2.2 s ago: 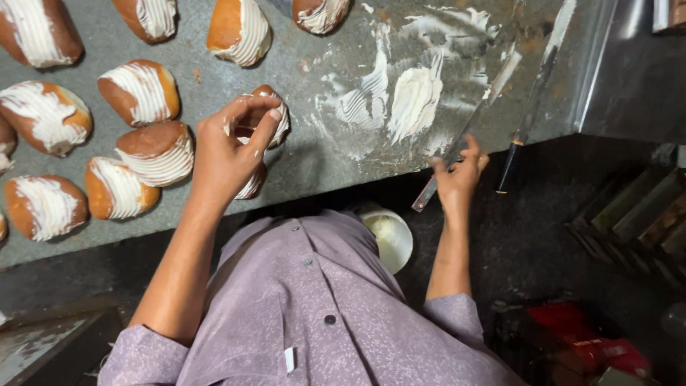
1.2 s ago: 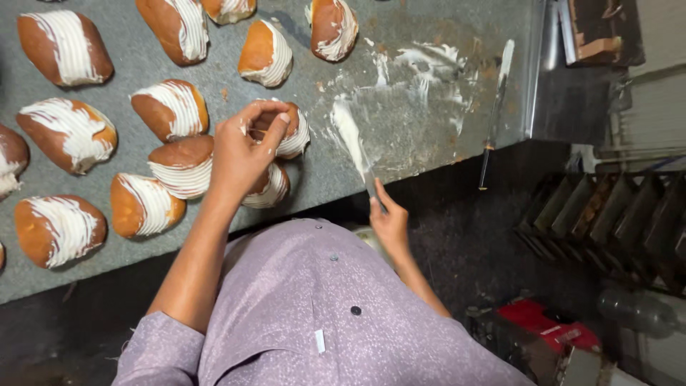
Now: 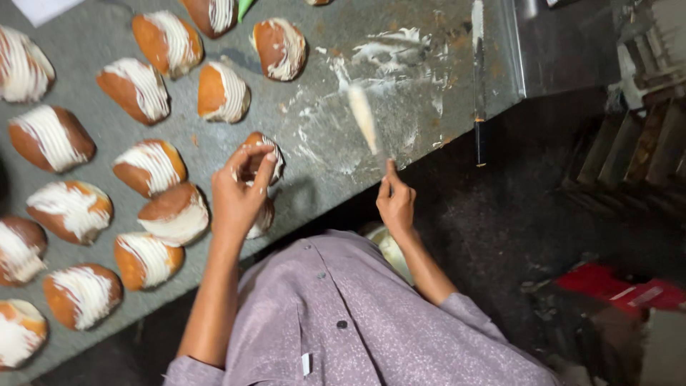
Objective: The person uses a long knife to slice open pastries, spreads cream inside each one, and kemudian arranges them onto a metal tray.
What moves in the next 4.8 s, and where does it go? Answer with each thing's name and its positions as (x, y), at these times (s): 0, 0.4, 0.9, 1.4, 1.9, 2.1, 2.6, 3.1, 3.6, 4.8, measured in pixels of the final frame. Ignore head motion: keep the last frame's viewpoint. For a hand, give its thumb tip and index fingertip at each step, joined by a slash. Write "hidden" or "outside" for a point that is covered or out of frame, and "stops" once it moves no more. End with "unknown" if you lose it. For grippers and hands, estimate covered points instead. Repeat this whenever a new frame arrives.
red-handled palette knife: (375, 145) (408, 112) (428, 106) (449, 113) (345, 148) (451, 105) (349, 176) (403, 153) (451, 144) (368, 88)
left hand: (272, 158)/(270, 151) (249, 157)/(248, 149) (232, 162)/(232, 155) (245, 153)/(245, 147) (255, 147)/(255, 141) (252, 153)/(252, 146) (224, 156)/(224, 149) (262, 146)/(261, 140) (245, 20)/(244, 17) outside
right hand: (388, 175)/(393, 159) (410, 130)/(410, 128) (421, 125)/(423, 124) (459, 129)/(460, 110) (370, 171)/(368, 152) (439, 128)/(441, 108) (377, 198)/(369, 174) (412, 181)/(407, 169) (443, 183)/(451, 165) (379, 125)/(380, 100)

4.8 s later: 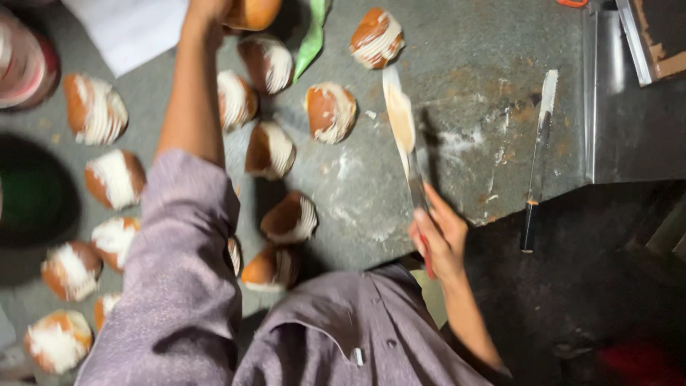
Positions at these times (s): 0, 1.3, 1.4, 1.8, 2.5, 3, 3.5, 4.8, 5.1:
red-handled palette knife: (413, 172) (252, 236) (241, 255) (242, 236) (313, 260) (372, 264) (373, 279) (397, 263) (388, 269)
cream bun: (252, 11) (219, 298) (217, 295) (221, 276) (227, 260) (225, 286) (227, 322) (220, 287) (216, 285)
left hand: outside/(235, 1) (218, 259)/(250, 248) (213, 255)/(247, 243) (204, 245)/(243, 226) (203, 234)/(234, 215) (218, 246)/(246, 237) (225, 269)/(246, 268) (191, 251)/(223, 231) (181, 252)/(227, 223)
right hand: (417, 214)/(424, 184) (272, 286)/(279, 245) (273, 295)/(269, 262) (300, 290)/(273, 273) (371, 307)/(339, 292) (407, 294)/(400, 281) (403, 291)/(378, 289) (429, 303)/(423, 279) (421, 307)/(418, 282)

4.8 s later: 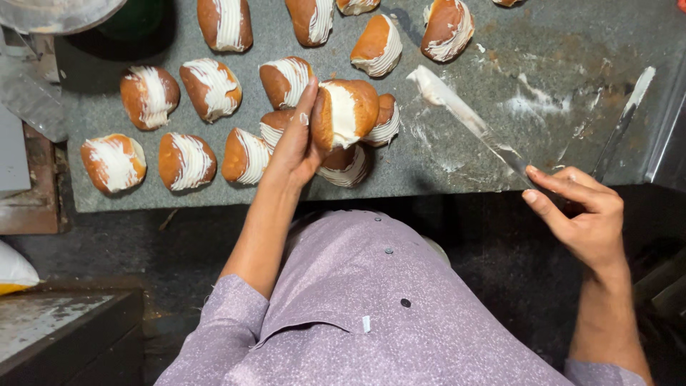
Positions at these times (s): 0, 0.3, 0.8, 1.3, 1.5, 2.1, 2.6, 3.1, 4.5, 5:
red-handled palette knife: (504, 153) (489, 160) (457, 152) (417, 146) (424, 154) (418, 81) (417, 159) (507, 105) (480, 110) (480, 110)
black-handled serrated knife: (620, 131) (620, 131) (620, 131) (620, 131) (620, 131) (620, 131) (620, 131) (620, 131) (620, 131) (627, 145)
cream bun: (345, 114) (351, 103) (356, 97) (365, 80) (351, 63) (387, 82) (362, 85) (364, 65) (371, 68) (374, 70)
left hand: (311, 84)/(332, 86) (313, 73)/(346, 74) (320, 64)/(353, 67) (331, 74)/(353, 63) (318, 67)/(337, 53) (356, 80)/(380, 68) (337, 85)/(358, 70) (333, 69)/(360, 49) (371, 97)/(368, 70) (381, 112)/(371, 69)
right hand: (524, 196)/(529, 170) (511, 201)/(518, 176) (477, 202)/(483, 176) (429, 192)/(436, 170) (438, 208)/(445, 187) (428, 149)/(440, 118) (436, 210)/(437, 179) (498, 180)/(495, 159) (525, 141)/(543, 138) (580, 171)/(601, 166)

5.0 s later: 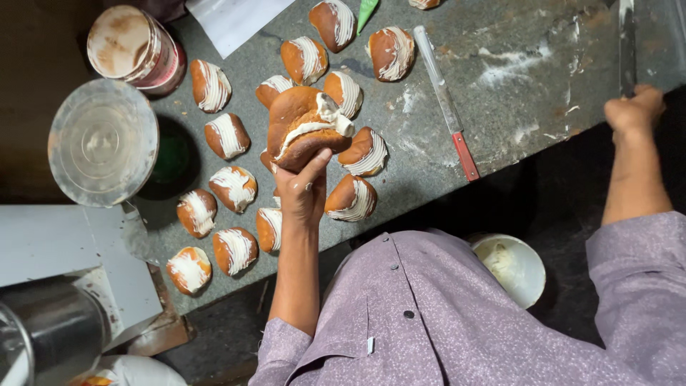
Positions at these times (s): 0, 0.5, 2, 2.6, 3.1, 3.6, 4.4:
black-handled serrated knife: (627, 59) (440, 74) (334, 108) (317, 121) (281, 159) (300, 120) (356, 116)
cream bun: (307, 129) (314, 103) (286, 116) (296, 125) (296, 127) (289, 131) (273, 130)
left hand: (326, 156)/(306, 129) (336, 130)/(307, 99) (316, 133)/(287, 114) (332, 139)/(280, 124) (329, 139)/(284, 123) (322, 142)/(291, 131) (310, 142)/(283, 129)
right hand: (603, 104)/(625, 88) (433, 131)/(431, 121) (373, 162)/(368, 131) (369, 174)/(361, 142) (359, 205)/(333, 173) (363, 179)/(349, 149) (392, 177)/(386, 144)

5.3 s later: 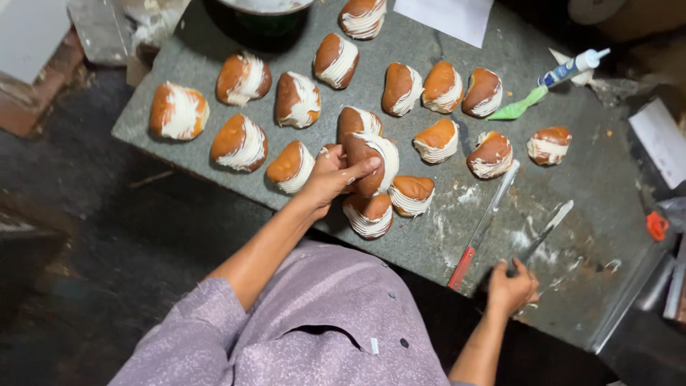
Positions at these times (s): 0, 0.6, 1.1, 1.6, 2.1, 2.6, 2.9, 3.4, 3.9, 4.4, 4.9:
black-handled serrated knife: (535, 244) (526, 256) stops
cream bun: (371, 163) (379, 175) (440, 146) (468, 225) (451, 211) stops
metal tray: (641, 311) (641, 311) (641, 311) (641, 311) (641, 311) (677, 367) outside outside (545, 276) (529, 270) (525, 274)
left hand: (376, 165)/(376, 152) (372, 191)/(375, 168) (355, 197)/(360, 193) (363, 189)/(366, 188) (410, 211)/(409, 208) (453, 235)/(451, 231) (465, 244)/(463, 239) (531, 259)/(520, 262) (461, 227)/(456, 229) (440, 211)/(436, 208) (400, 172)/(396, 163)
right hand: (504, 261)/(520, 258) (377, 202)/(425, 159) (426, 160)/(474, 153) (459, 222)/(496, 235) (574, 319)/(572, 327) (639, 373)/(628, 369) outside outside (520, 345)/(522, 341) (488, 333)/(494, 332) (441, 211)/(486, 199)

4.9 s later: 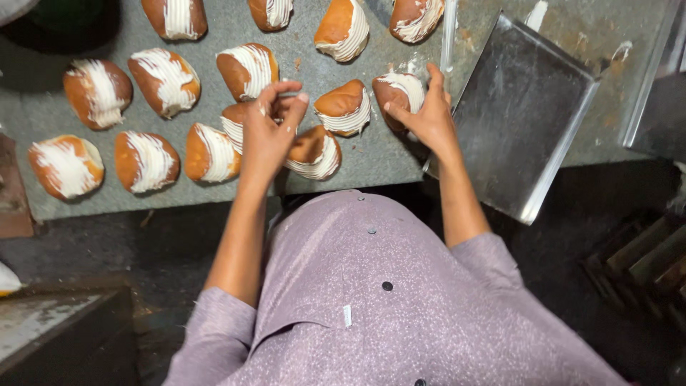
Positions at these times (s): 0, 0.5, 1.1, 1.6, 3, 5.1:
cream bun: (399, 102) (405, 102) (564, 107) (570, 94) (577, 92) (577, 92)
cream bun: (343, 108) (343, 108) (349, 110) (364, 118) (369, 91) (391, 94)
left hand: (304, 101)/(298, 92) (295, 124)/(295, 113) (347, 106)/(332, 97) (366, 125)/(351, 100) (272, 75)/(265, 44) unknown
right hand: (390, 108)/(432, 65) (396, 111)/(448, 63) (559, 101)/(615, 97) (570, 87)/(610, 82) (372, 101)/(399, 55) (390, 93)/(432, 80)

